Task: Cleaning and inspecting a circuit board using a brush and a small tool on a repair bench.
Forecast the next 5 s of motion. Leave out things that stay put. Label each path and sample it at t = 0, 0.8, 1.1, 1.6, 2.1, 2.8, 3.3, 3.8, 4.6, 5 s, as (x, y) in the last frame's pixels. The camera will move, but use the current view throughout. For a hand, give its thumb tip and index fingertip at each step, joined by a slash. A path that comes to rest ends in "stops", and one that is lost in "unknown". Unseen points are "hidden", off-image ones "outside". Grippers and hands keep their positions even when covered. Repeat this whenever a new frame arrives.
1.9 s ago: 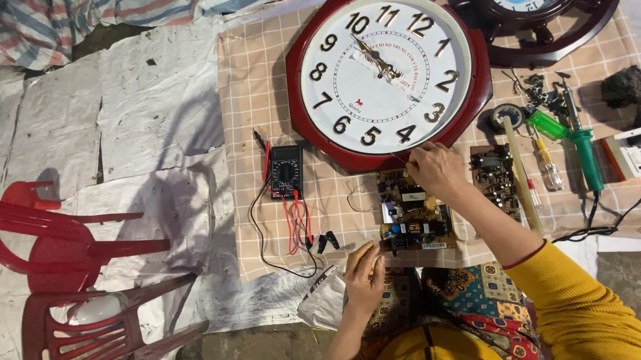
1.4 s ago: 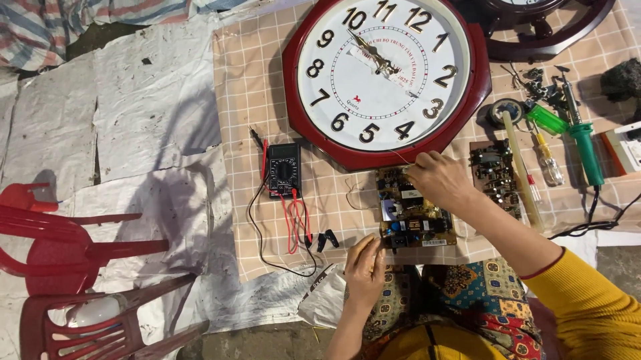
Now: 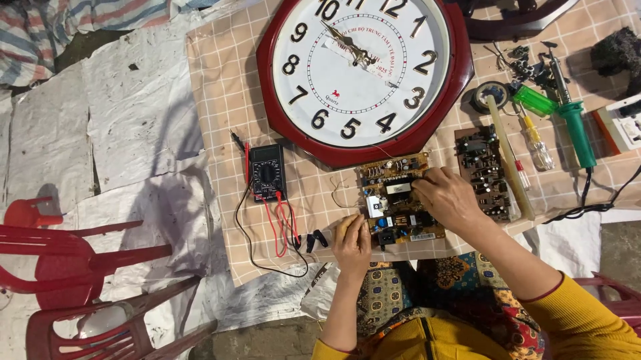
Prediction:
right hand: (418, 191)/(418, 189) (433, 185)/(435, 180) (423, 185)/(427, 180) (420, 202)/(423, 198) (398, 210)/(402, 210) (401, 206)/(400, 204) (443, 190)/(436, 192) (429, 192)/(430, 192) (411, 176)/(415, 177) (416, 177)/(418, 175)

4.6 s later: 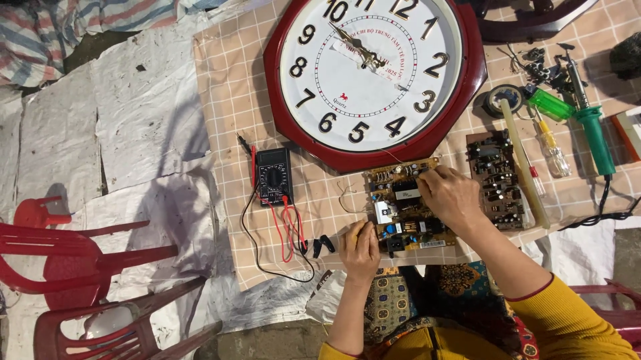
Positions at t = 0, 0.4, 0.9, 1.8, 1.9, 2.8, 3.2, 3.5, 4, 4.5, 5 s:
left hand: (372, 229)/(373, 223) (372, 229)/(373, 223) (376, 234)/(375, 224) (405, 255)/(383, 231) stops
right hand: (421, 180)/(425, 181) (426, 182)/(428, 180) (440, 177)/(442, 174) (431, 183)/(436, 181) (432, 184)/(435, 181) (420, 175)/(428, 180) (434, 170)/(433, 168) (453, 169)/(448, 169) (445, 171)/(446, 168) (427, 182)/(430, 179) (432, 186)/(434, 180)

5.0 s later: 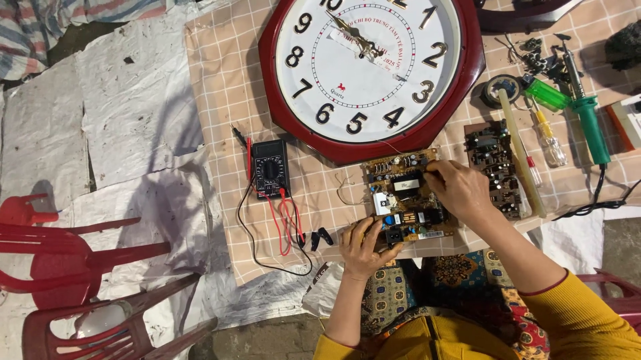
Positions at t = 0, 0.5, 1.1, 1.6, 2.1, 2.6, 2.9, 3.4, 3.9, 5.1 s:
right hand: (430, 178)/(432, 172) (430, 177)/(430, 173) (427, 180)/(431, 182) (438, 182)/(439, 178) (432, 181)/(437, 178) (436, 181)/(436, 178) (434, 182)/(438, 181) (469, 183)/(467, 184) (435, 202)/(435, 194) (439, 197)/(438, 194)

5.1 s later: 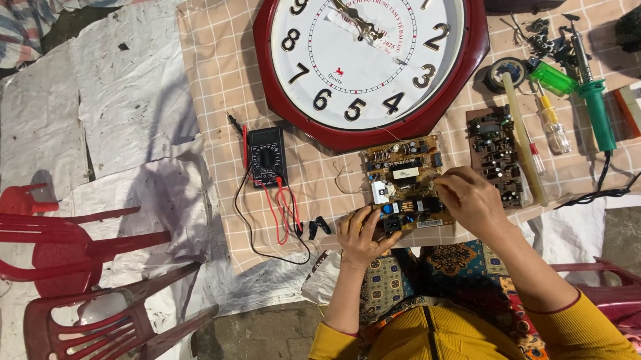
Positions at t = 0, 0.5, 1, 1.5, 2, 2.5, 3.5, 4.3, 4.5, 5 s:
right hand: (439, 186)/(438, 183) (432, 171)/(432, 166) (403, 143)/(411, 137) (457, 134)/(457, 128) (436, 174)/(437, 170) (418, 187)/(423, 186) (388, 184)/(390, 181) (475, 155)/(478, 153) (477, 159)/(476, 159) (523, 137)/(531, 123)

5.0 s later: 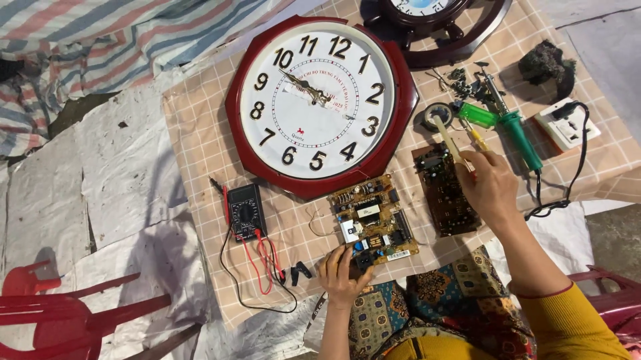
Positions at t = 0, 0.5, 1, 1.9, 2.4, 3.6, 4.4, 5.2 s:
yellow screwdriver with clear handle: (481, 144) (481, 144) (487, 150) (448, 211) (422, 224) (400, 234) stops
right hand: (458, 166)/(462, 153) (483, 161)/(484, 151) (485, 164)/(497, 145) (465, 210)/(464, 207) (434, 230)/(431, 220) (407, 240)/(404, 230) (403, 240)/(401, 231) (407, 246)/(400, 236)

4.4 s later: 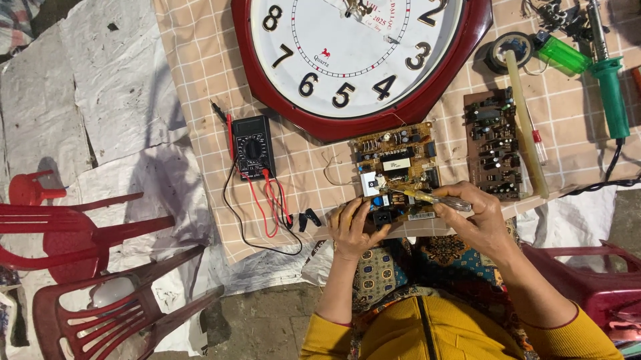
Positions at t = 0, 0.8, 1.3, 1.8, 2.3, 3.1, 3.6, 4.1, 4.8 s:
yellow screwdriver with clear handle: (429, 197) (431, 202) (431, 201) (431, 199) (434, 199) (450, 157) stops
right hand: (435, 205)/(435, 194) (438, 213)/(433, 200) (441, 211)/(436, 198) (441, 210)/(438, 197) (444, 209)/(441, 198) (446, 184)/(452, 164) (391, 193)/(395, 189) (391, 188)/(396, 187) (396, 187)/(399, 187)

